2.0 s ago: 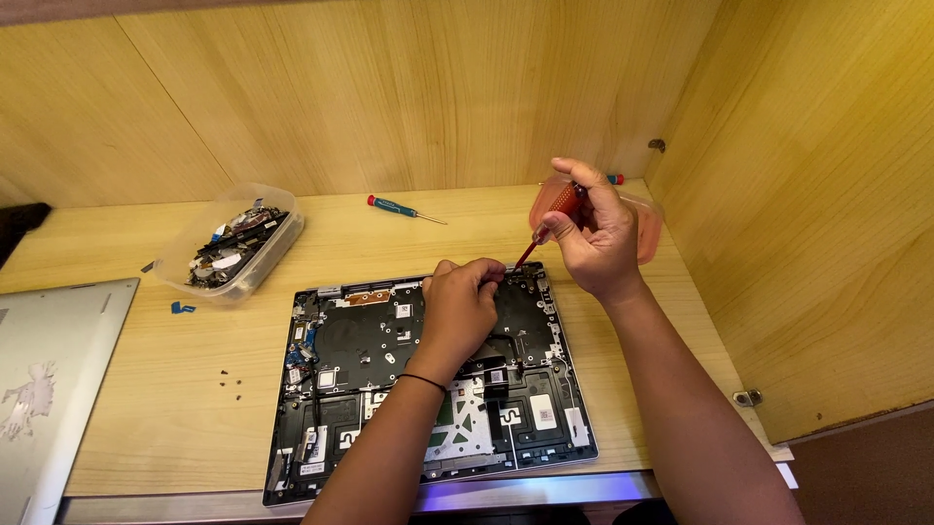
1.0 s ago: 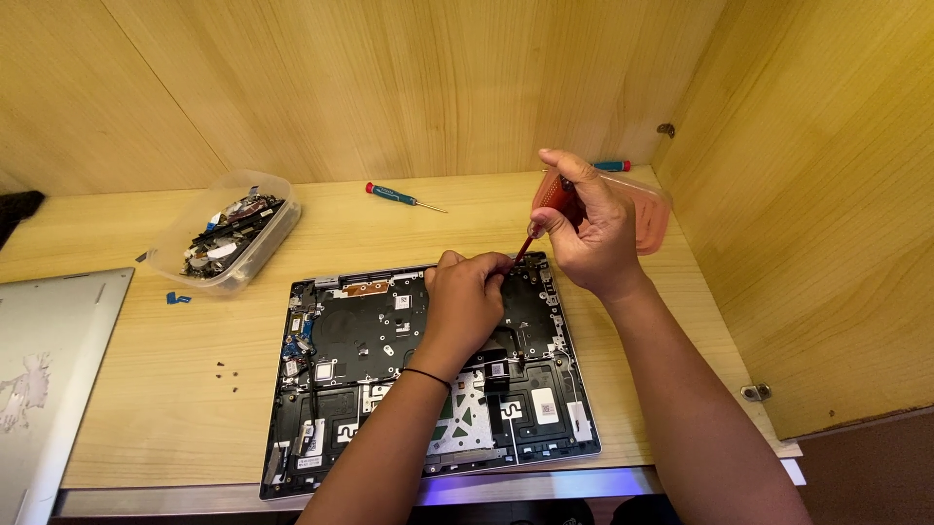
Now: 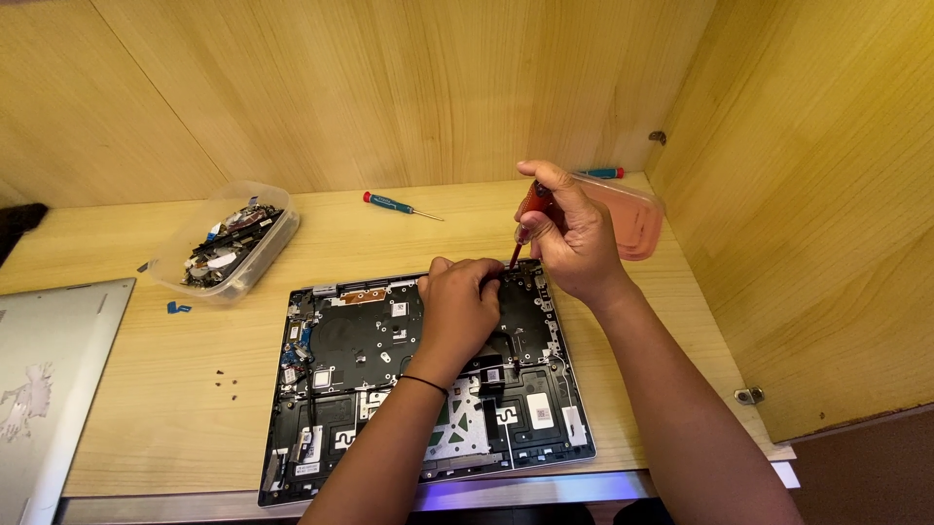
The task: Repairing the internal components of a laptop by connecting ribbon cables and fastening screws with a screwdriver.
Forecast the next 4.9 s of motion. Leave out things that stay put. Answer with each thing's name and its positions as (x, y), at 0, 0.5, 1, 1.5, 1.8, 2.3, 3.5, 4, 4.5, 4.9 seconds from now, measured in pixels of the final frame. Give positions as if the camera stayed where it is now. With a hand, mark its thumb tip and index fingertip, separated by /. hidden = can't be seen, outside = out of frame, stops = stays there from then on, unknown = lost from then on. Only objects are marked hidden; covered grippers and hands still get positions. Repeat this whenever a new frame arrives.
left hand: (495, 287)/(503, 273) (527, 238)/(515, 227) (516, 233)/(513, 209) (524, 238)/(517, 214) (520, 237)/(515, 209) (525, 239)/(522, 217) (529, 248)/(508, 189) (526, 246)/(503, 187) (529, 244)/(506, 185) (518, 245)/(506, 186)
right hand: (522, 209)/(521, 168) (516, 211)/(518, 165) (518, 213)/(508, 178) (507, 216)/(513, 166) (516, 209)/(511, 171) (497, 225)/(506, 184) (509, 227)/(521, 193) (504, 231)/(521, 201) (509, 226)/(510, 195) (504, 230)/(502, 205)

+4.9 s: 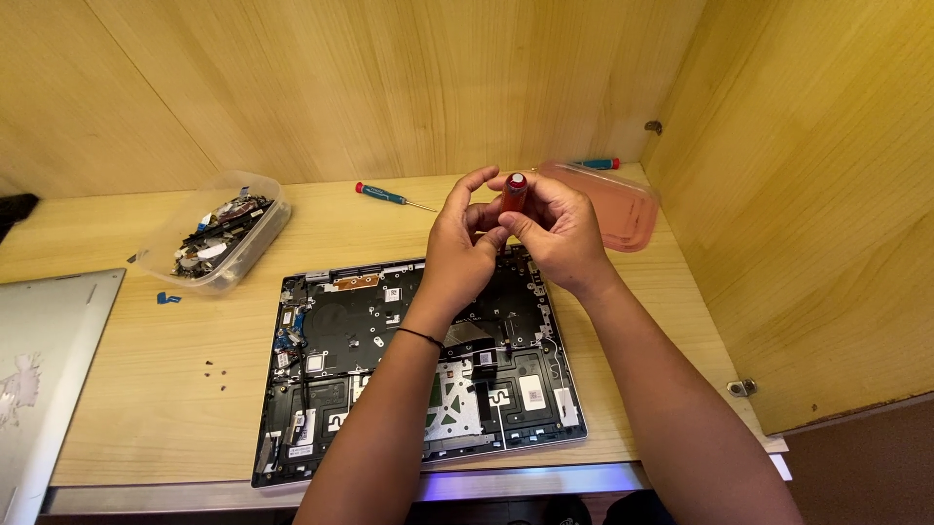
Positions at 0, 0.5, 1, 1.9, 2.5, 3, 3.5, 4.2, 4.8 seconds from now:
left hand: (509, 229)/(497, 170) (508, 228)/(498, 176) (509, 230)/(499, 172) (512, 228)/(506, 186) (511, 226)/(505, 187) (505, 232)/(508, 198) (515, 234)/(513, 216) (509, 232)/(514, 219) (509, 225)/(519, 223)
right hand: (495, 214)/(493, 188) (499, 207)/(499, 185) (497, 205)/(490, 189) (500, 209)/(508, 191) (491, 209)/(516, 191) (490, 212)/(500, 197) (499, 205)/(534, 194) (492, 213)/(503, 204) (497, 209)/(510, 203)

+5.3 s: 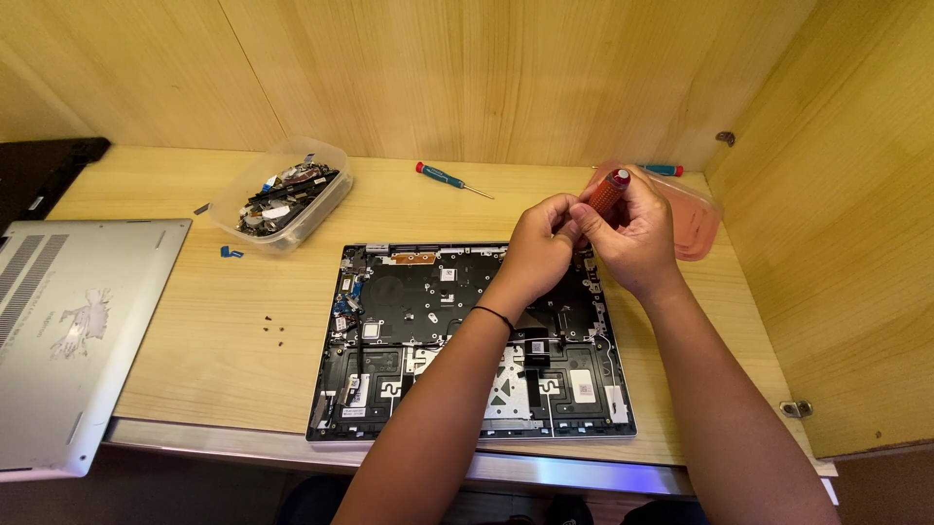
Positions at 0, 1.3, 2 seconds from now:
red-handled screwdriver: (600, 203) (669, 221) (654, 276)
left hand: (586, 211)/(596, 219) (386, 339)/(406, 313) (54, 461)/(114, 469)
right hand: (571, 203)/(584, 200) (670, 176)/(683, 185) (644, 237)/(649, 202)

